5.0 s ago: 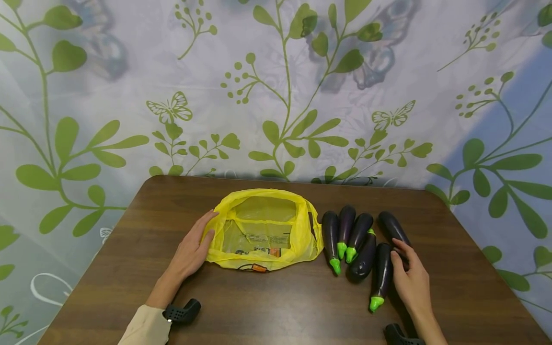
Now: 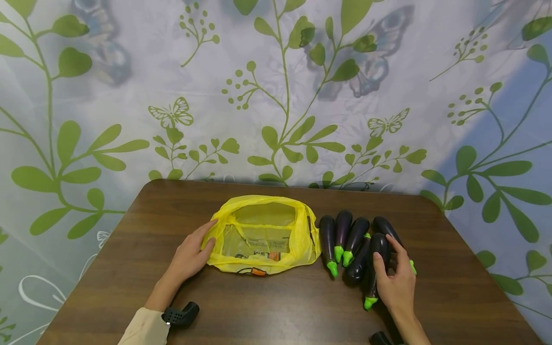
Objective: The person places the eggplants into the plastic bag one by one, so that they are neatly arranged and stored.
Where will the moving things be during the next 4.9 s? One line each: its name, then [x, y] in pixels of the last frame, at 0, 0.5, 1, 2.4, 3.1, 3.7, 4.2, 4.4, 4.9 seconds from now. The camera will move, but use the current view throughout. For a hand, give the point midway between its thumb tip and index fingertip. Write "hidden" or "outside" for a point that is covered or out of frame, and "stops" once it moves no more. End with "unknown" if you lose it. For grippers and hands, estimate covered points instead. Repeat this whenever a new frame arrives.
purple eggplant with green stem: [375, 266] [373, 265] [370, 264] [362, 263] [356, 261] [354, 262] [352, 260] [350, 259] [346, 255]
right hand: [387, 246] [384, 245] [380, 244] [373, 242] [365, 242] [361, 241] [363, 240] [362, 237] [356, 233]

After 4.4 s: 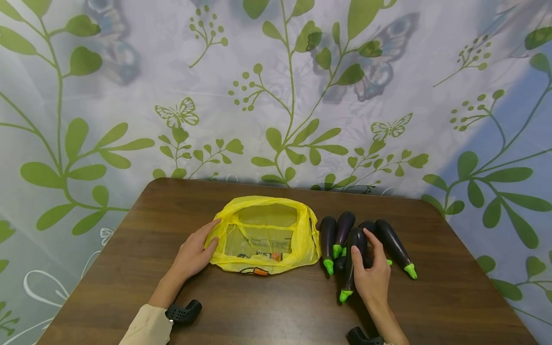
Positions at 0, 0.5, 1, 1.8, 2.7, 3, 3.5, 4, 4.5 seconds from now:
purple eggplant with green stem: [352, 261] [348, 256] [338, 254] [326, 249] [312, 243] [307, 241] [298, 241] [293, 239] [286, 238]
right hand: [364, 239] [358, 235] [346, 232] [329, 233] [317, 232] [312, 231] [302, 231] [295, 232] [289, 233]

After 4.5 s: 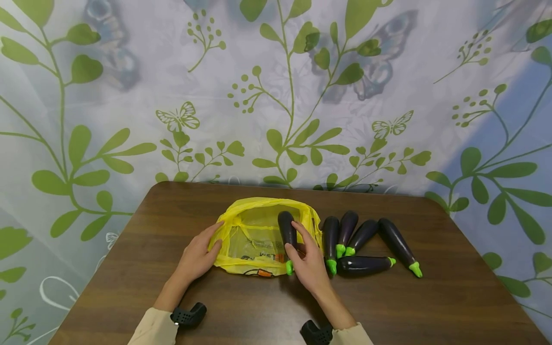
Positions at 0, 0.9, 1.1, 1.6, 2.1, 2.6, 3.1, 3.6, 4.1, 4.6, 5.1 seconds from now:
purple eggplant with green stem: [288, 239] [273, 239] [270, 238] [260, 237] [256, 236] [253, 234] [251, 235] [249, 234] [245, 235] [244, 233] [242, 231]
right hand: [292, 233] [278, 238] [275, 239] [269, 242] [266, 241] [265, 244] [263, 247] [253, 248] [248, 253] [247, 253] [241, 257]

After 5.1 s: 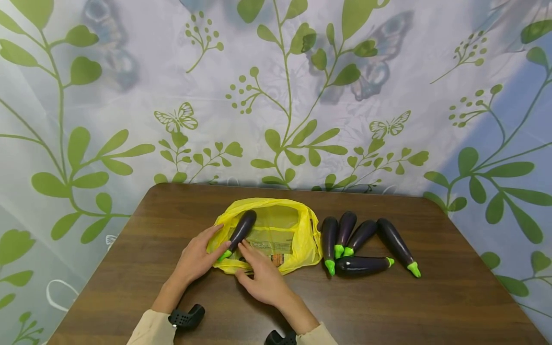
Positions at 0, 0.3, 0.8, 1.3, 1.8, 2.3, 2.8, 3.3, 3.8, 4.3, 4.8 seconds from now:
purple eggplant with green stem: [241, 232] [239, 231] [240, 232] [240, 231] [237, 233] [232, 235] stops
right hand: [240, 257] [236, 260] [243, 253] [245, 246] [240, 251] [237, 254] [236, 254] [237, 255] [238, 255] [242, 253] [246, 253]

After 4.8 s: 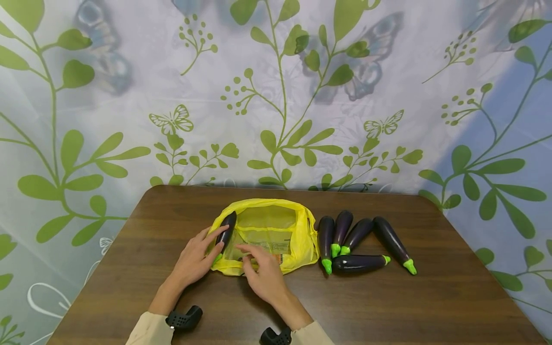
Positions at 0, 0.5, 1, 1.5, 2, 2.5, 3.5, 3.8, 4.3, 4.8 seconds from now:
right hand: [243, 253] [246, 252] [253, 251] [258, 248] [263, 243] [267, 240] [283, 231] [289, 229] [297, 228] [306, 226]

